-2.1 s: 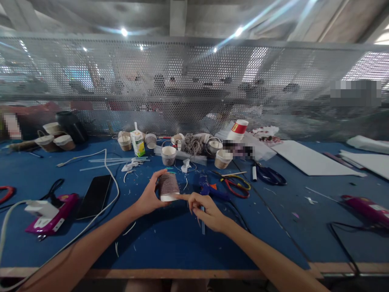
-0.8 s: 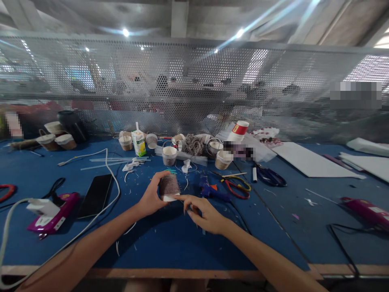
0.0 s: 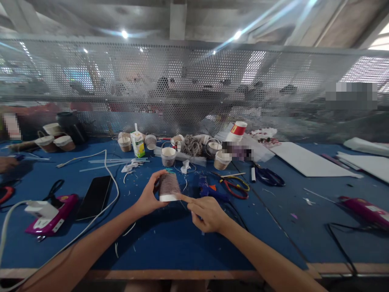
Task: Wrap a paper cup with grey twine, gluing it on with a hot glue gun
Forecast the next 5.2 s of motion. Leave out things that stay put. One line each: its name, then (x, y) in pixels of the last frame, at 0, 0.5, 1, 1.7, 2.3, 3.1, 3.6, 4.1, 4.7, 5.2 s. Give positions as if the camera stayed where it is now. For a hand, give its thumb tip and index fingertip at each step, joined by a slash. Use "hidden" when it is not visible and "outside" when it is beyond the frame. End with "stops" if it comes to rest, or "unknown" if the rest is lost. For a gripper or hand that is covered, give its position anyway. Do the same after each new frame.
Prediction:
twine-wrapped paper cup: (169, 187) (168, 183) (176, 192) (174, 187) (167, 181) stops
blue hot glue gun: (209, 190) (209, 190) (209, 190) (209, 190) (206, 190) (211, 178) (202, 194) (200, 195) (203, 193) (206, 191)
left hand: (185, 200)/(180, 173) (183, 197)/(177, 169) (189, 212)/(184, 176) (189, 199)/(182, 173) (184, 190)/(174, 171) (183, 189)/(173, 170) (181, 188)/(174, 170) (183, 190)/(177, 171) (183, 189)/(175, 170) (183, 188)/(173, 170)
right hand: (208, 209)/(204, 215) (215, 206)/(211, 211) (196, 211)/(201, 177) (202, 202)/(202, 178) (219, 194)/(219, 178) (221, 178)/(217, 182) (205, 200)/(210, 202) (205, 202)/(210, 202) (209, 199)/(213, 203) (211, 198)/(219, 204)

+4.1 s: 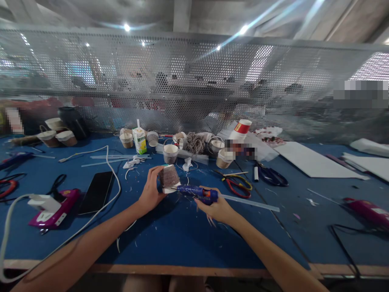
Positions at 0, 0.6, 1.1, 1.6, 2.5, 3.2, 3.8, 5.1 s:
blue hot glue gun: (202, 193) (205, 191) (208, 189) (208, 186) (203, 185) stops
right hand: (207, 200)/(211, 200) (211, 197)/(214, 201) (213, 196)/(221, 202) (214, 189)/(219, 195) (203, 209)/(200, 207) (219, 174)/(219, 186) (218, 186)/(215, 198) (224, 173)/(222, 188)

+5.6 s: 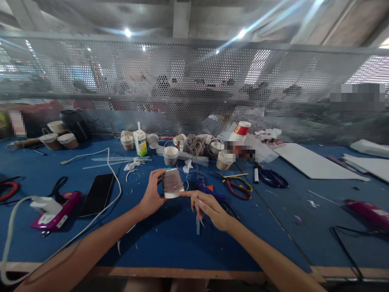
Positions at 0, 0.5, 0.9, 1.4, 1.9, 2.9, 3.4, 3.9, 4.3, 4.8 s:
twine-wrapped paper cup: (173, 183) (173, 184) (176, 192) (174, 186) (172, 184) (168, 180) stops
left hand: (189, 193)/(180, 172) (190, 199)/(178, 172) (195, 213)/(187, 176) (192, 199)/(184, 174) (190, 196)/(180, 172) (187, 190)/(176, 168) stops
right hand: (211, 200)/(203, 206) (220, 189)/(223, 180) (200, 206)/(203, 178) unknown

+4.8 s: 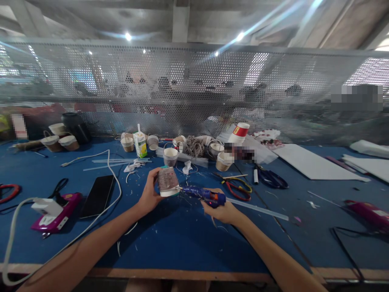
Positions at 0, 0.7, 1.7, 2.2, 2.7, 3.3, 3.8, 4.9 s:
blue hot glue gun: (209, 195) (206, 192) (202, 184) stops
right hand: (213, 203)/(218, 205) (215, 196)/(221, 198) (208, 214)/(203, 204) (214, 195)/(213, 194) (208, 200)/(208, 199) (202, 210)/(202, 207) (212, 198)/(213, 202) (216, 192)/(216, 197)

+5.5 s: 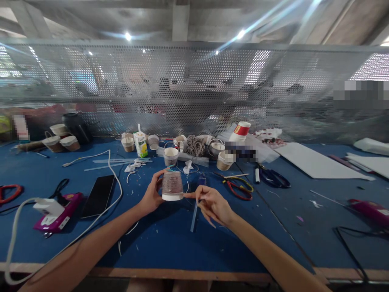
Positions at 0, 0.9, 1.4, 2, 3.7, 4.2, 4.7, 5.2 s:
twine-wrapped paper cup: (172, 186) (172, 187) (173, 187) (173, 186) (169, 180) (175, 174) stops
left hand: (190, 198)/(181, 173) (190, 198)/(181, 174) (192, 199)/(183, 174) (189, 197)/(185, 173) (181, 190)/(177, 168) (185, 191)/(176, 164) (207, 165)/(209, 151) (214, 148)/(212, 154)
right hand: (215, 194)/(216, 198) (218, 191)/(219, 194) (211, 203)/(211, 204) (207, 209)/(205, 211) (190, 175)/(183, 165) (211, 157)/(213, 161) (214, 151)/(223, 162) (222, 139)/(228, 151)

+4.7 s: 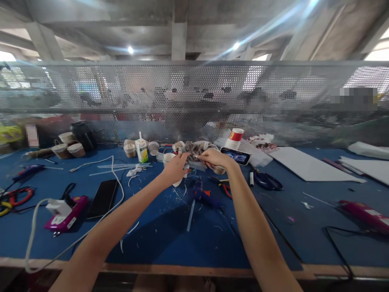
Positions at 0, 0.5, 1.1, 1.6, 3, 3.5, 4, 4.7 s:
left hand: (203, 169)/(205, 156) (210, 154)/(209, 159) (204, 158)/(206, 157) (204, 157)/(205, 159) (183, 139)/(181, 144) (188, 178)/(181, 183) unknown
right hand: (210, 156)/(219, 166) (217, 145)/(222, 156) (209, 160)/(208, 159) (212, 155)/(219, 162) (206, 153)/(207, 152) (206, 153)/(208, 150) (207, 152)/(209, 150) (206, 149)/(207, 154)

